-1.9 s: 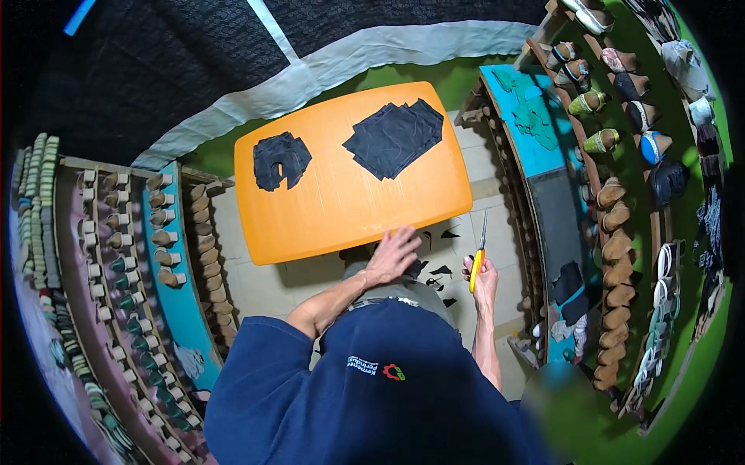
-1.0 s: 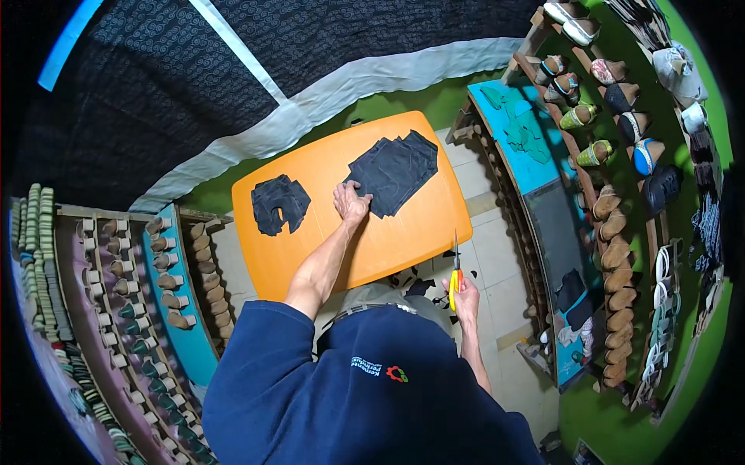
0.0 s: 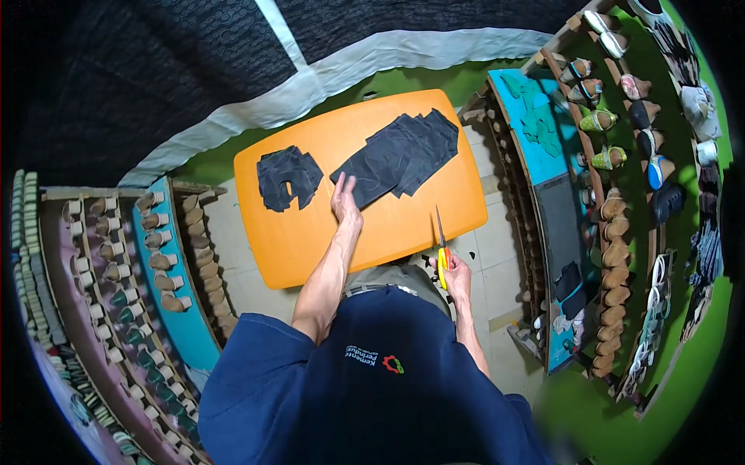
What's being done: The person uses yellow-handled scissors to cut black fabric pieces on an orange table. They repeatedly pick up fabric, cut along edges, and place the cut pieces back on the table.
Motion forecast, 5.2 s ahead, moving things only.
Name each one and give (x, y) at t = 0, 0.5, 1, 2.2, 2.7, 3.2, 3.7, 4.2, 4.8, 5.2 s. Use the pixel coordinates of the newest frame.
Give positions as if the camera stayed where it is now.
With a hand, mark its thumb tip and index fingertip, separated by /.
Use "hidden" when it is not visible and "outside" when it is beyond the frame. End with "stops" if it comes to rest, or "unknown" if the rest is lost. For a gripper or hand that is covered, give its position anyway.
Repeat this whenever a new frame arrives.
yellow-handled scissors: (443, 248) (420, 255) (417, 252) (413, 251) (414, 246) (415, 241) (417, 239) (418, 254) (421, 242) (424, 242)
black fabric piece: (370, 173) (368, 197) (376, 216) (376, 217) (380, 219) (384, 221) (385, 222) (385, 223) (380, 180) (381, 185)
left hand: (359, 180)/(343, 171) (370, 219)/(354, 209) (382, 239)/(363, 228) (383, 240)/(367, 227) (386, 243)/(370, 229) (388, 245)/(373, 231) (389, 247)/(373, 232) (385, 234)/(371, 223) (393, 212)/(360, 179) (391, 216)/(358, 180)
right hand: (432, 260)/(441, 263) (417, 255)/(414, 274) (412, 250)/(415, 271) (407, 251)/(418, 271) (407, 246)/(416, 266) (410, 243)/(417, 263) (411, 238)/(418, 259) (416, 253)/(421, 275) (430, 260)/(408, 257) (421, 261)/(418, 259)

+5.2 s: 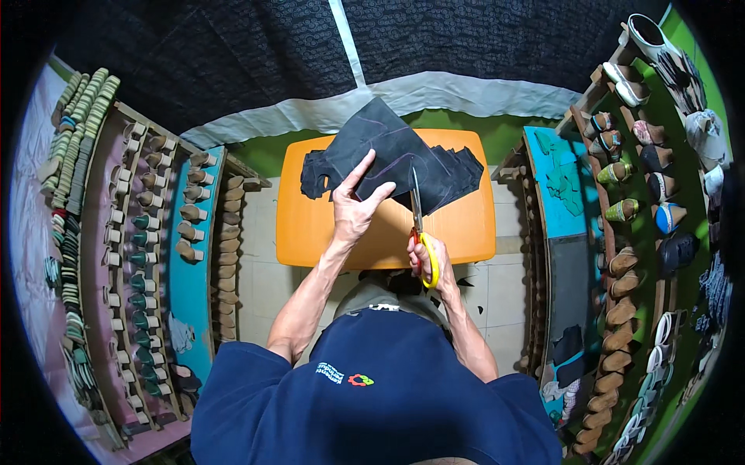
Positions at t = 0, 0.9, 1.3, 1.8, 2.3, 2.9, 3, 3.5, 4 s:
black fabric piece: (389, 155) (382, 167) (380, 174) (381, 177) (380, 172) stops
left hand: (393, 188)/(375, 152) (390, 197)/(372, 160) (387, 202)/(370, 166) (385, 201)/(363, 165) (380, 197)/(360, 156) (379, 201)/(364, 153) (382, 203)/(367, 155) (377, 196)/(368, 152) (391, 181)/(381, 152)
right hand: (412, 243)/(412, 250) (417, 247)/(403, 248) (411, 243)/(400, 245) (412, 240)/(401, 247) (409, 236)/(406, 248) (413, 235)/(405, 246) (414, 231)/(404, 241) (419, 230)/(412, 246) (406, 236)/(409, 251)

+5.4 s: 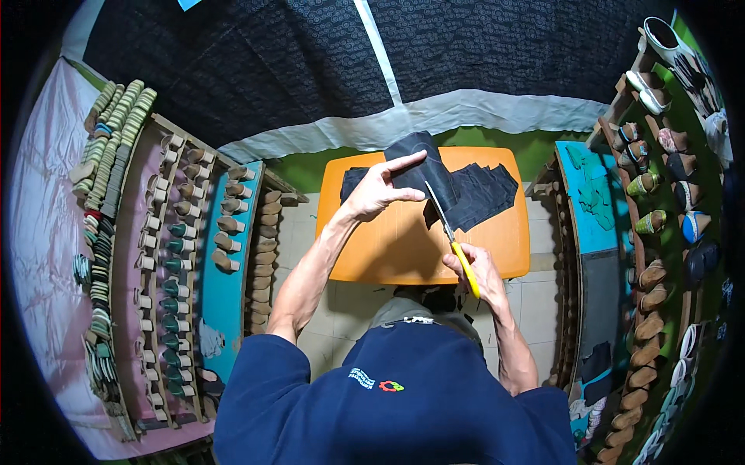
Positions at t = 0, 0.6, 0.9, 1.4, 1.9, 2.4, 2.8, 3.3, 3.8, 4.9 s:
yellow-handled scissors: (454, 243) (450, 245) (450, 246) (452, 246) (451, 249) (452, 248) (457, 251) (451, 263) stops
black fabric piece: (424, 173) (426, 182) (424, 182) (428, 187) (419, 195) (428, 203) (430, 203) (427, 228) stops
left hand: (422, 199)/(426, 157) (419, 205)/(425, 165) (419, 207)/(426, 167) (422, 208)/(430, 171) (416, 201)/(427, 173) (420, 213)/(436, 183) (420, 208)/(434, 183) (419, 230)/(439, 207) (419, 231)/(436, 207) (418, 226)/(430, 204)
right hand: (441, 257)/(460, 267) (438, 260)/(455, 270) (439, 262)/(459, 272) (440, 261)/(458, 271) (444, 262)/(459, 274) (453, 255)/(455, 273) (454, 260)/(461, 277) (459, 266)/(449, 287) (453, 268)/(453, 288) (453, 270)/(453, 292)

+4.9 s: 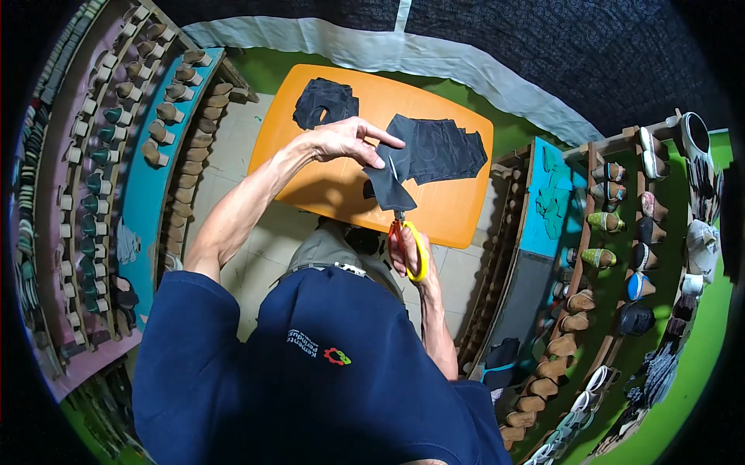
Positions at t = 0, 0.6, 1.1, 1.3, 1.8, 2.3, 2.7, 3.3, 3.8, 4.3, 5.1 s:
left hand: (382, 167)/(401, 147) (378, 172)/(398, 149) (379, 179)/(402, 157) (381, 177)/(402, 155) (382, 178)/(403, 156) (386, 177)/(402, 152) (381, 171)/(396, 154) (382, 180)/(397, 157) (379, 177)/(394, 156) (379, 187)/(398, 165) (378, 182)/(391, 157)

